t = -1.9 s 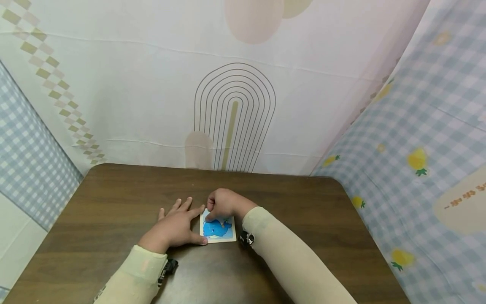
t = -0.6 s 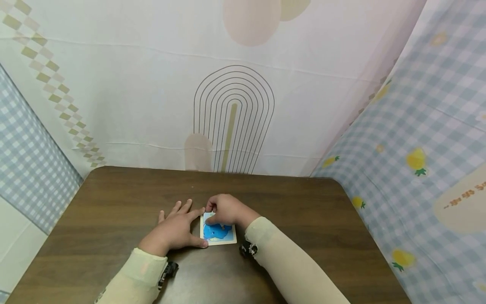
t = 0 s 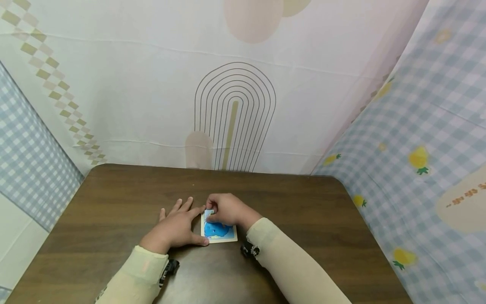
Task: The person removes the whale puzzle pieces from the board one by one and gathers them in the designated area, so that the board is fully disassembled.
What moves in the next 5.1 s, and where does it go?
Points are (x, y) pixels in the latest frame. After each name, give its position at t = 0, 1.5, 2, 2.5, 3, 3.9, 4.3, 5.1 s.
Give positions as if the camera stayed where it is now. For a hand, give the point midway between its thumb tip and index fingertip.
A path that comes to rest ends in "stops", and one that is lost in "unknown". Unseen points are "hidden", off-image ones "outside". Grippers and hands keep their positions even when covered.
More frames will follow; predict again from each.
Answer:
light blue corner puzzle piece: (209, 214) (207, 217) (215, 202) (234, 196) (249, 194) stops
right hand: (210, 215) (210, 218) (214, 205) (233, 191) (251, 192) (252, 195) (252, 195) (247, 194)

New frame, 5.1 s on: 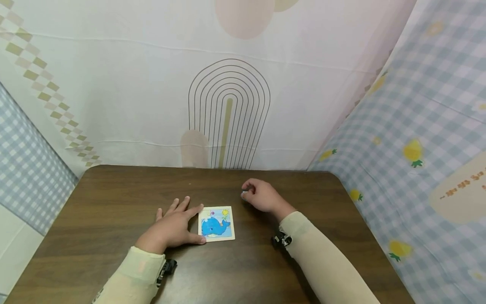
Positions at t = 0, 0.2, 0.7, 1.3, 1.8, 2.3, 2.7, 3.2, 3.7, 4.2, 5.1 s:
right hand: (244, 192) (233, 197) (217, 211) (214, 212) (214, 214) (212, 213) (211, 213) (212, 212) (213, 213) (213, 214) (221, 206)

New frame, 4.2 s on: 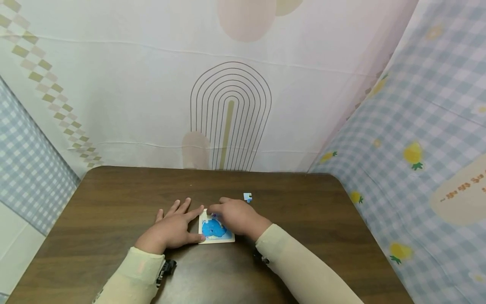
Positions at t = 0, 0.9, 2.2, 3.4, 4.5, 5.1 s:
puzzle piece with purple spot: (216, 215) (223, 210) (259, 192) (264, 195) stops
right hand: (214, 215) (222, 207) (262, 189) (268, 193) stops

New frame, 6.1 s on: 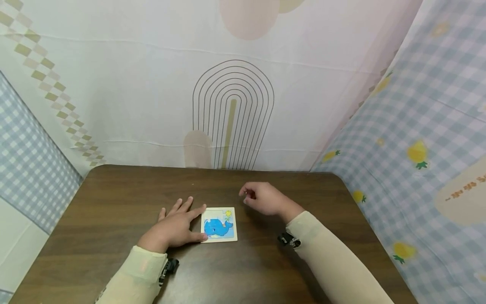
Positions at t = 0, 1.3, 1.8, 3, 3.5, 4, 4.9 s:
right hand: (245, 198) (228, 215) (228, 217) (227, 216) (228, 215) (228, 215) (231, 211)

